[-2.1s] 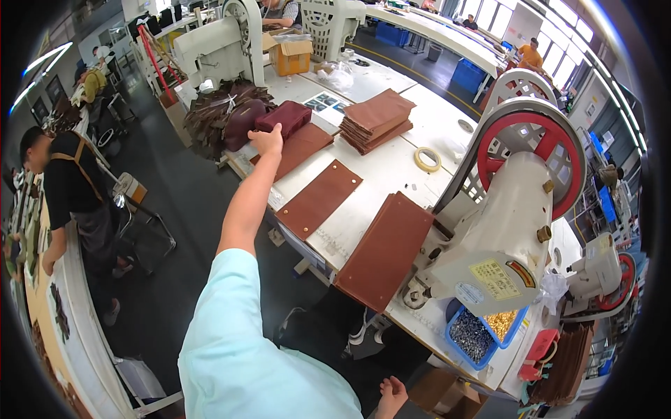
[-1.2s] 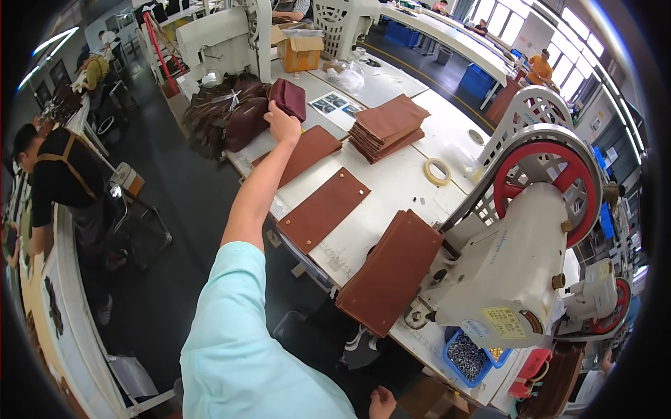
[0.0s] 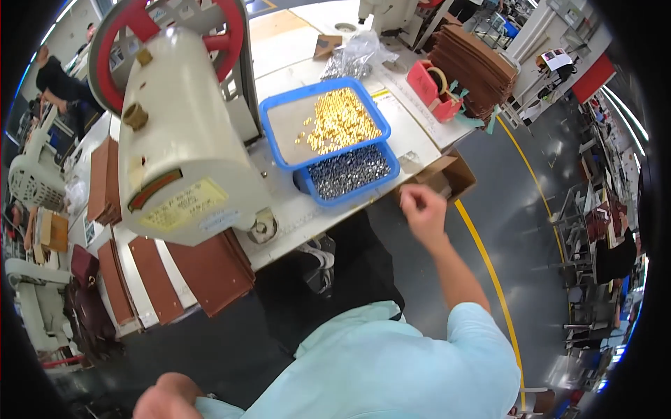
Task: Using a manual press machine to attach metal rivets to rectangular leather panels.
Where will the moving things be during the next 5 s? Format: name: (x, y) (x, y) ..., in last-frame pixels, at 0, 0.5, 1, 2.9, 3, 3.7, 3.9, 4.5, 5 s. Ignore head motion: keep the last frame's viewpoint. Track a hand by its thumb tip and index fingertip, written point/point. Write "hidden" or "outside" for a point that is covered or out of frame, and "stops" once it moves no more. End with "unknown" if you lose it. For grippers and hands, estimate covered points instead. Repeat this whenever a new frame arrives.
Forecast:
brown rectangular leather panel: (210, 267) (210, 267) (210, 267) (247, 329) (258, 324) (299, 302) (309, 296) (319, 288) (364, 299)
gold rivet: hidden hidden hidden (322, 293) (319, 303) (288, 296) (287, 291) (284, 278) hidden
right hand: (399, 193)/(398, 190) (371, 127)/(369, 120) (335, 127)/(334, 124) (323, 290)/(321, 286) (320, 303)/(318, 300) (294, 292)/(292, 288) (303, 290)/(304, 283) (320, 180)/(321, 177) (322, 174)/(323, 171)

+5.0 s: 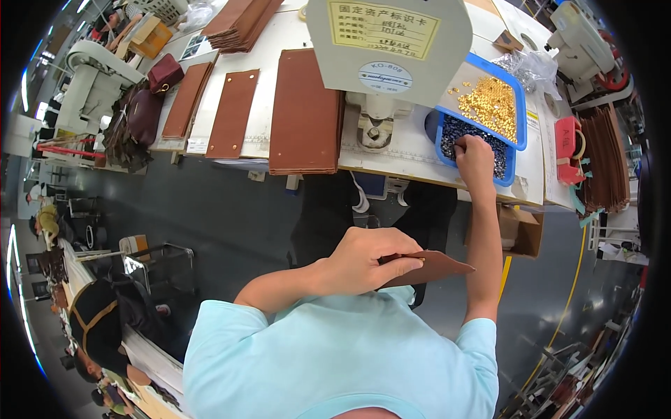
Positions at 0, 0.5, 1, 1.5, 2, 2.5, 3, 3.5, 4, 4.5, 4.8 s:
brown rectangular leather panel: (419, 267) (399, 246) (419, 239) (406, 236) (389, 256) (386, 259) (383, 259) (383, 250) (365, 241) (355, 242) (359, 224)
left hand: (416, 263)/(418, 253) (393, 228)/(398, 210) (405, 239)/(411, 231) (388, 238)/(394, 230) (385, 251)/(390, 243) (380, 251)/(384, 242) (378, 251)/(381, 243) (377, 248)/(381, 241) (376, 250)/(373, 229) (371, 251)/(372, 231) (368, 245)/(370, 222)
right hand: (458, 145)/(460, 144) (457, 148)/(459, 141) (465, 146)/(467, 143) (451, 170)/(450, 161) (387, 239)/(386, 232) (390, 241)/(387, 233) (388, 245)/(384, 236) (381, 250)/(384, 235) (373, 241)/(371, 228) (374, 240)/(380, 235) (370, 235)/(374, 214)

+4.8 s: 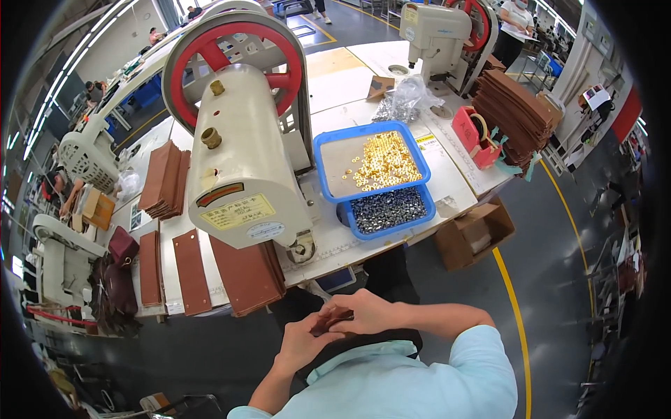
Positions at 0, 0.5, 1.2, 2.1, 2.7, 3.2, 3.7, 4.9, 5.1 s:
brown rectangular leather panel: (332, 318) (342, 329) (324, 316) (335, 310) (348, 318) (352, 318) (344, 322) (343, 329) (339, 325)
gold rivet: hidden hidden (352, 216) (339, 297) hidden hidden hidden hidden hidden
left hand: (341, 333)/(333, 315) (334, 323)/(331, 311) (309, 320)/(305, 309) (320, 321)/(319, 306) (333, 324)/(334, 314) (334, 333)/(337, 325) (337, 336)/(339, 332) (334, 335)/(335, 328) (335, 329)/(335, 319)
right hand: (334, 327)/(328, 311) (345, 180)/(344, 178) (353, 208)/(350, 209) (341, 300)/(340, 294) (369, 238)/(362, 230) (378, 207)/(376, 203) (350, 315)/(344, 313) (346, 335)/(341, 321) (343, 327)/(338, 318)

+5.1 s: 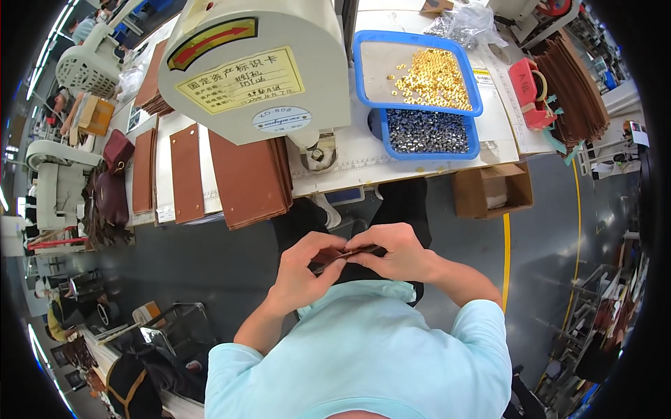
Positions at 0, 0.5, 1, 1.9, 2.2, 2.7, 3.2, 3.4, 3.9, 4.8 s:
brown rectangular leather panel: (348, 256) (345, 261) (349, 260) (365, 239) (350, 237) (325, 235) (346, 230) (349, 229) (354, 238) (376, 243)
gold rivet: hidden hidden hidden hidden hidden hidden (390, 77) (383, 105) (353, 218) hidden
left hand: (342, 259)/(345, 248) (351, 265)/(344, 237) (354, 269)/(353, 250) (358, 249)/(354, 235) (333, 231)/(332, 232) (297, 227)/(300, 215) (321, 215)/(323, 203) (326, 209)/(330, 195) (350, 220)/(357, 203) (362, 249)/(360, 240)
right hand: (352, 260)/(349, 248) (351, 256)/(351, 249) (354, 257)/(355, 252) (360, 217)/(356, 216) (393, 92)/(391, 87) (388, 74)/(382, 71) (401, 84)/(396, 78) (382, 116)/(375, 103) (363, 214)/(363, 205) (406, 132)/(405, 128)

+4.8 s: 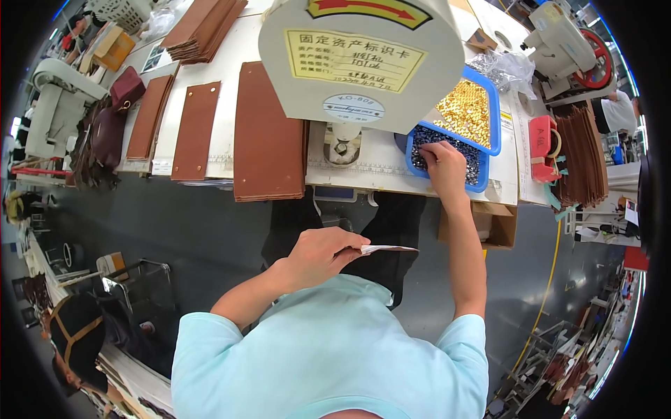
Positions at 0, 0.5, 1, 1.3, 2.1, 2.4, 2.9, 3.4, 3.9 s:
brown rectangular leather panel: (377, 249) (356, 247) (360, 250) (353, 263) (334, 241) (324, 257) (334, 251) (331, 249) (332, 244)
left hand: (362, 252)/(364, 244) (355, 264)/(352, 263) (350, 262)/(352, 265) (339, 261)/(341, 266) (326, 253)/(328, 253) (326, 258)/(326, 254) (332, 252)/(334, 238) (339, 256)/(343, 239) (337, 238)/(339, 217)
right hand: (424, 150)/(424, 147) (375, 258)/(371, 252) (363, 263)/(359, 261) (348, 261)/(348, 261) (342, 257)/(340, 257) (337, 260)/(338, 259) (340, 265)/(342, 250) (338, 259)/(347, 253) (341, 248)/(345, 232)

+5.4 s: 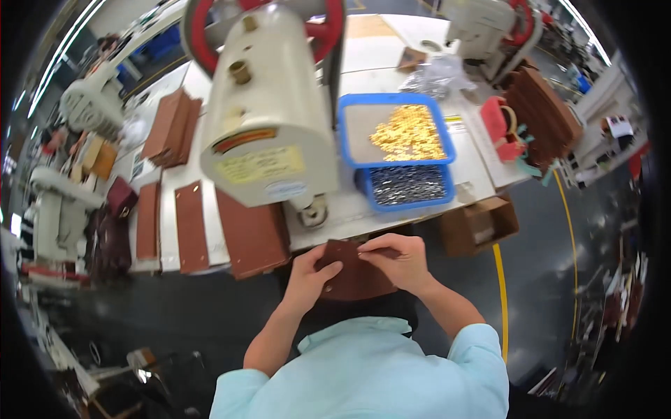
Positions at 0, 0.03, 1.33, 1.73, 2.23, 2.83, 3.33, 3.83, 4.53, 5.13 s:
brown rectangular leather panel: (354, 272) (355, 274) (340, 291) (353, 287) (357, 306) (358, 309) (352, 314) (349, 304) (347, 292) (351, 303)
left hand: (339, 264)/(342, 247) (340, 263)/(342, 247) (330, 284)/(333, 276) (333, 289)/(332, 281) (341, 300)/(336, 294) (344, 313)/(353, 304) (345, 316)/(350, 310) (344, 320)/(351, 311) (342, 306)/(343, 304) (345, 308)/(348, 307)
right hand: (362, 254)/(361, 247) (363, 254)/(362, 247) (354, 248)/(353, 244) (390, 192)/(389, 193) (383, 193)/(383, 192) (358, 305)/(350, 304) (365, 312)/(358, 311) (362, 313)/(355, 312) (358, 304)/(351, 301) (360, 305)/(352, 303)

